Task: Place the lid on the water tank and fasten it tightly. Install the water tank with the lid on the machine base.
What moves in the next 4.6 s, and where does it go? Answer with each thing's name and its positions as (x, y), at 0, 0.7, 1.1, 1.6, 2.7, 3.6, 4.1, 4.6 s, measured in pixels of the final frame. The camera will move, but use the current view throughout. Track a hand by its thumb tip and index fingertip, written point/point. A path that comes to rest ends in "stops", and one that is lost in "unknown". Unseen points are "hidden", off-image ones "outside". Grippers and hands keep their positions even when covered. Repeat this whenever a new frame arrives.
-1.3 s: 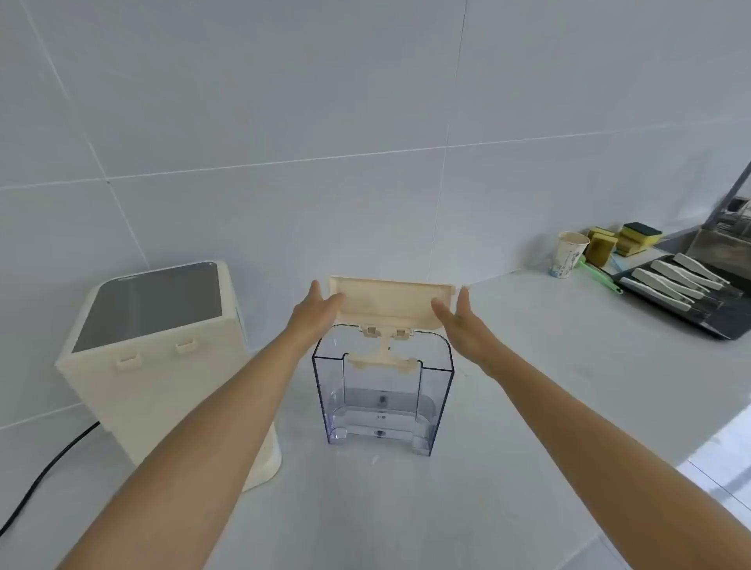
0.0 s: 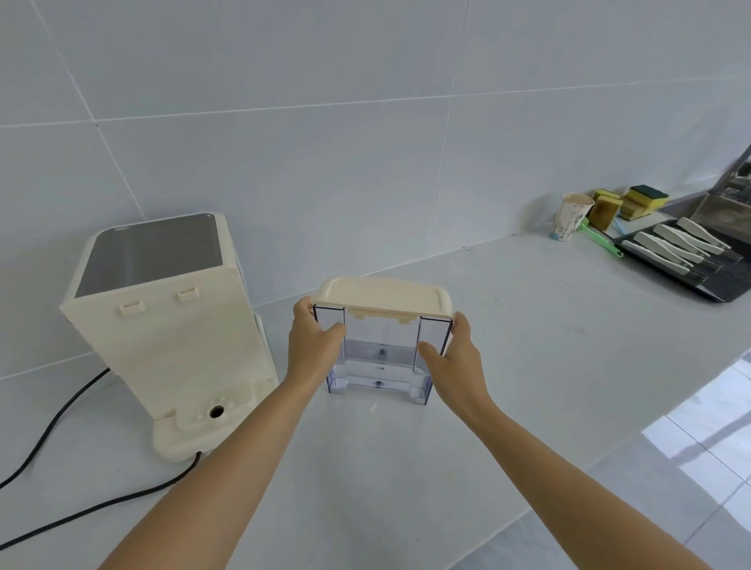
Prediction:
cream plastic tank lid: (385, 296) (382, 297) (381, 301) (382, 315) (376, 313) (402, 321) stops
clear plastic water tank: (380, 355) (384, 357) (386, 363) (387, 389) (379, 388) (405, 382) stops
left hand: (336, 325)/(320, 298) (362, 334)/(310, 306) (370, 292)/(330, 293) (380, 300)/(376, 275) (388, 375)/(352, 321) (361, 358)/(364, 352) (395, 387)/(357, 345) (387, 379)/(352, 345)
right hand: (424, 343)/(443, 311) (432, 281)/(444, 275) (414, 309)/(435, 310) (383, 339)/(405, 345) (366, 270)/(359, 260) (449, 298)/(472, 310) (444, 355)/(456, 308) (435, 371)/(429, 309)

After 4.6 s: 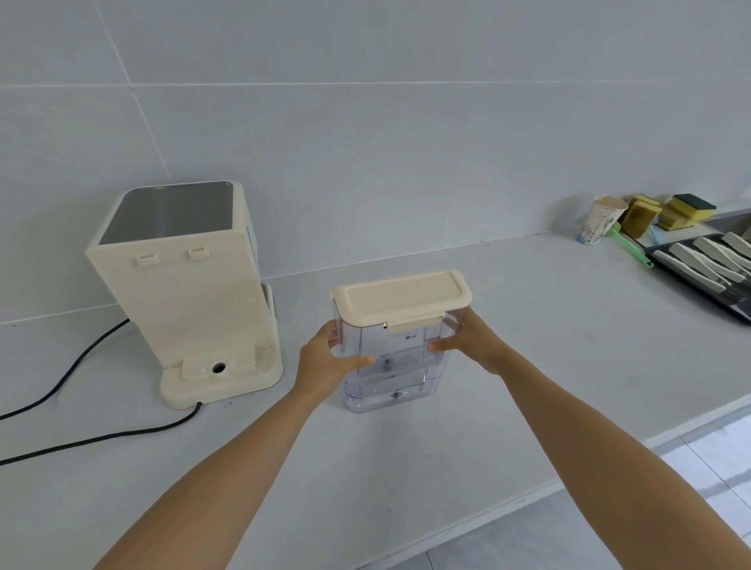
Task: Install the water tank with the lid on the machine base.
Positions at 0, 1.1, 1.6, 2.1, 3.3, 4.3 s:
cream plastic tank lid: (401, 297) (207, 211) (144, 205) (150, 205) (174, 252) (181, 259)
clear plastic water tank: (397, 360) (221, 297) (162, 289) (165, 289) (182, 321) (192, 327)
left hand: (376, 355)/(347, 320) (166, 295)/(142, 260) (100, 290)/(84, 251) (107, 285)/(100, 252) (135, 323)/(128, 289) (141, 330)/(134, 300)
right hand: (424, 354)/(428, 294) (249, 279)/(272, 230) (185, 272)/(213, 226) (187, 273)/(214, 235) (203, 310)/(228, 271) (208, 315)/(235, 276)

